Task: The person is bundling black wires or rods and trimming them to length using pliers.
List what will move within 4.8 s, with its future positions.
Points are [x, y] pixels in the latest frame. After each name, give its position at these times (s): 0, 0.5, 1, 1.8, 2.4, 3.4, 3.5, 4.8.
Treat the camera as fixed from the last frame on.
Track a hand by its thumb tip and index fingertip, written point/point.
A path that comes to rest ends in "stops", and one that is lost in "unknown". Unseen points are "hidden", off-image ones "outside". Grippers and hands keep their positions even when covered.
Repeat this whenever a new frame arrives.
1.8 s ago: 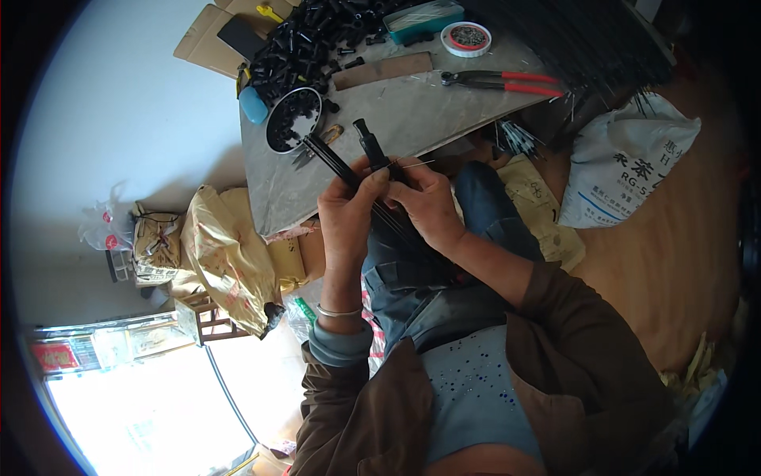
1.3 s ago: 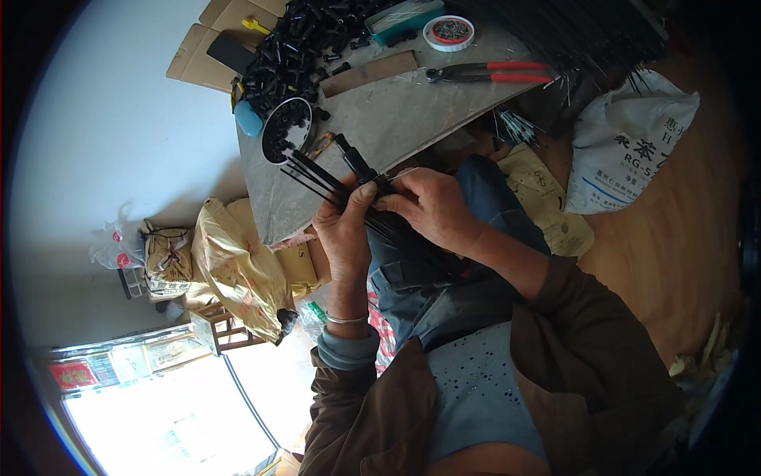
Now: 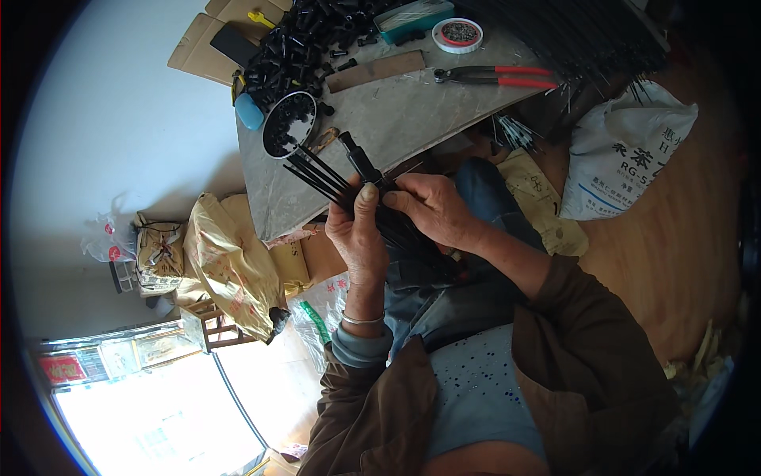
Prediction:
left hand: [368, 191]/[359, 175] [370, 192]/[360, 177] [371, 198]/[358, 182] [368, 198]/[361, 182] [371, 203]/[362, 187] [369, 200]/[370, 185] [368, 199]/[370, 184] [354, 193]/[401, 182]
right hand: [388, 199]/[394, 202] [390, 203]/[398, 201] [386, 199]/[389, 208] [390, 203]/[398, 213] [388, 204]/[396, 213] [384, 211]/[400, 218] [384, 212]/[401, 218] [389, 218]/[387, 187]

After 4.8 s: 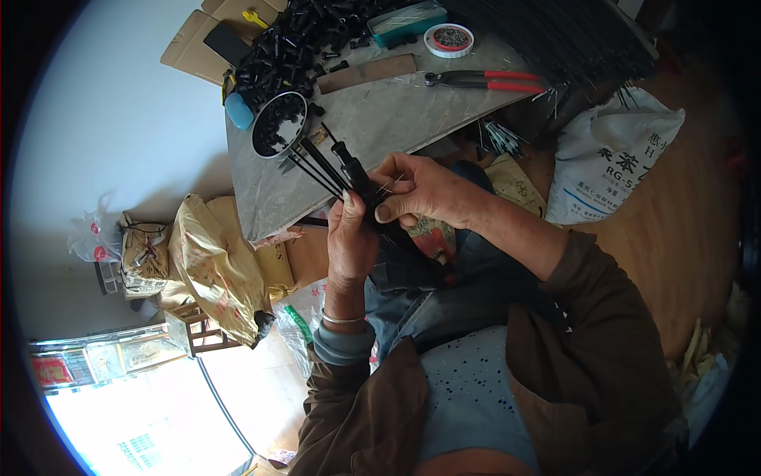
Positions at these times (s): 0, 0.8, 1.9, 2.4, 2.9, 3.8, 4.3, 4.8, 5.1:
bundle of black rods with plastic sleeve: [373, 214] [364, 207] [369, 206] [374, 206] [375, 199] [384, 203] [380, 209] stops
red-handled pliers: [485, 80] [485, 80] [485, 80] [480, 79] [461, 160] [466, 220] [461, 232] [463, 223] [461, 240]
left hand: [344, 191]/[391, 181] [338, 190]/[380, 172] [346, 184]/[378, 191] [357, 174]/[380, 182] [353, 162]/[382, 180] [367, 174]/[399, 177] [354, 177]/[399, 184] [353, 177]/[397, 189] [350, 181]/[401, 193]
right hand: [378, 217]/[377, 186] [368, 209]/[370, 177] [404, 182]/[401, 186] [479, 86]/[487, 79] [467, 165]/[473, 156] [468, 237]/[462, 227] [472, 244]/[465, 248] [483, 244]/[482, 249] [466, 245]/[468, 257]

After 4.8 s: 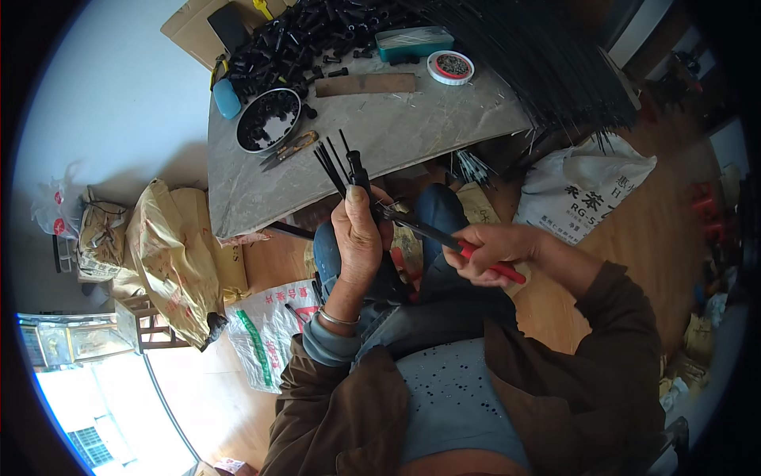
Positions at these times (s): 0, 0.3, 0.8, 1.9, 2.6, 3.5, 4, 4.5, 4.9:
red-handled pliers: [453, 243] [449, 259] [451, 254] [468, 214] [453, 209] [448, 248] [443, 246] [442, 245] [445, 223]
left hand: [350, 184]/[387, 203] [348, 188]/[391, 207] [350, 185]/[394, 206] [356, 189]/[392, 197] [367, 182]/[373, 194] [373, 189]/[380, 202] [329, 190]/[372, 199] [330, 189]/[371, 197] [342, 181]/[378, 195]
right hand: [466, 264]/[462, 270] [450, 264]/[448, 276] [439, 266]/[448, 280] [466, 227]/[473, 211] [471, 224]/[457, 203] [446, 262]/[443, 258] [451, 260]/[447, 264] [460, 255]/[448, 268] [457, 235]/[450, 222]

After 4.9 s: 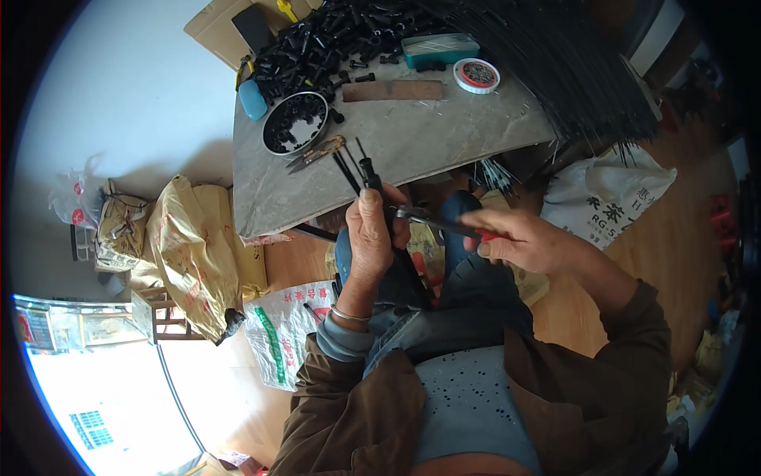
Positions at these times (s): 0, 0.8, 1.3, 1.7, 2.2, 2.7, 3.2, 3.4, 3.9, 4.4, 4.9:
bundle of black rods with plastic sleeve: [383, 224] [392, 229] [388, 229] [386, 224] [383, 224] [373, 215] [375, 203] [376, 203] [382, 212] [365, 224] [361, 233]
red-handled pliers: [466, 231] [478, 252] [472, 257] [469, 252] [466, 249] [448, 195] [468, 66] [473, 63] [484, 47] [424, 161] [396, 195]
left hand: [366, 187]/[401, 200] [382, 195]/[413, 209] [376, 193]/[411, 210] [366, 185]/[415, 208] [366, 186]/[414, 209] [350, 165]/[385, 178] [352, 165]/[386, 176] [354, 164]/[388, 175] [360, 176]/[395, 185] [342, 195]/[369, 185] [334, 203]/[365, 189]
right hand: [478, 243]/[471, 229] [500, 280]/[498, 282] [478, 280]/[467, 285] [467, 267]/[454, 273] [459, 266]/[458, 279] [454, 199]/[456, 188] [472, 72]/[478, 69] [474, 69]/[481, 63] [479, 56]/[486, 60] [404, 156]/[412, 176] [372, 199]/[368, 211]

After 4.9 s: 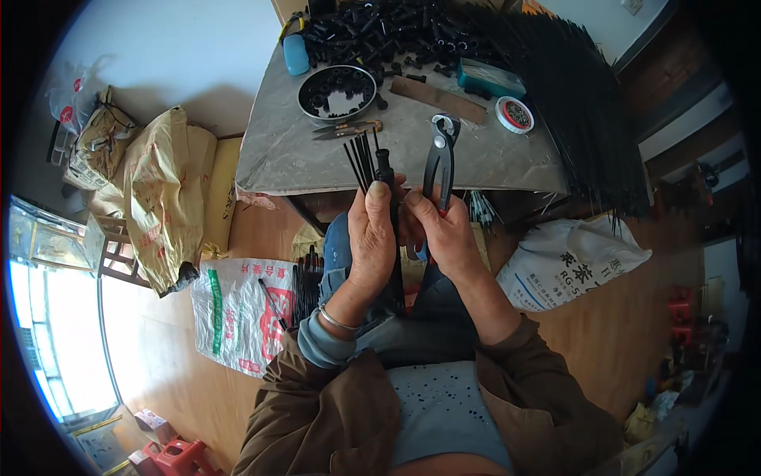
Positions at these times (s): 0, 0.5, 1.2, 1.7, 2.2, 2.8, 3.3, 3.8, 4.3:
bundle of black rods with plastic sleeve: [386, 221] [388, 217] [384, 220] [384, 219] [409, 225] [403, 217] stops
red-handled pliers: [435, 196] [434, 196] [431, 196] [430, 196] [473, 232] [471, 269] [472, 252] [491, 255] [465, 207]
left hand: [375, 182]/[399, 181] [378, 180]/[403, 182] [377, 180]/[403, 188] [373, 177]/[413, 194] [418, 187]/[439, 223] [401, 175]/[430, 212] [398, 175]/[429, 210] [404, 173]/[434, 211] [408, 163]/[418, 183]
right hand: [412, 192]/[400, 202] [411, 192]/[398, 199] [409, 192]/[398, 200] [413, 200]/[409, 202] [465, 243]/[459, 245] [457, 280]/[447, 281] [460, 268]/[464, 274] [478, 267]/[473, 269] [452, 215]/[466, 203]

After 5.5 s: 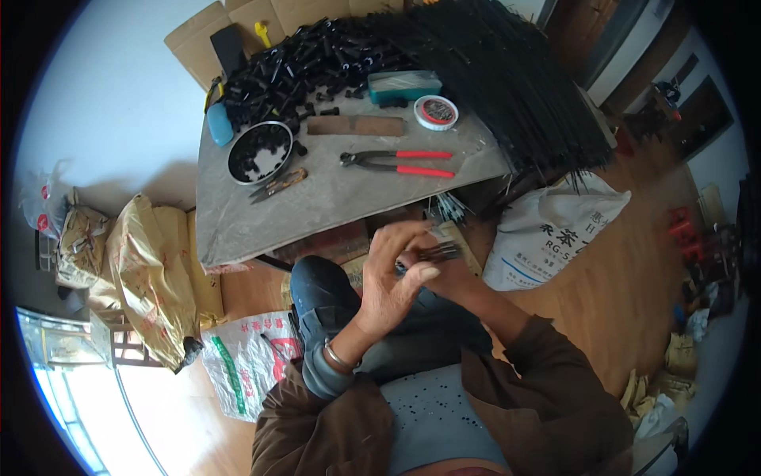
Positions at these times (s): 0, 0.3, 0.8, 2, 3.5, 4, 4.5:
bundle of black rods with plastic sleeve: [428, 255] [375, 265] [372, 287] [364, 276] [369, 268] stops
left hand: [425, 266]/[424, 243] [367, 246]/[372, 232] [367, 256]/[360, 257] [349, 217]/[352, 230] [329, 205]/[349, 202] [331, 194]/[337, 202] [340, 198]/[346, 200]
right hand: [412, 249]/[419, 246] [369, 276]/[380, 258] [363, 266]/[368, 262] [362, 254]/[363, 253] [354, 249]/[353, 251] stops

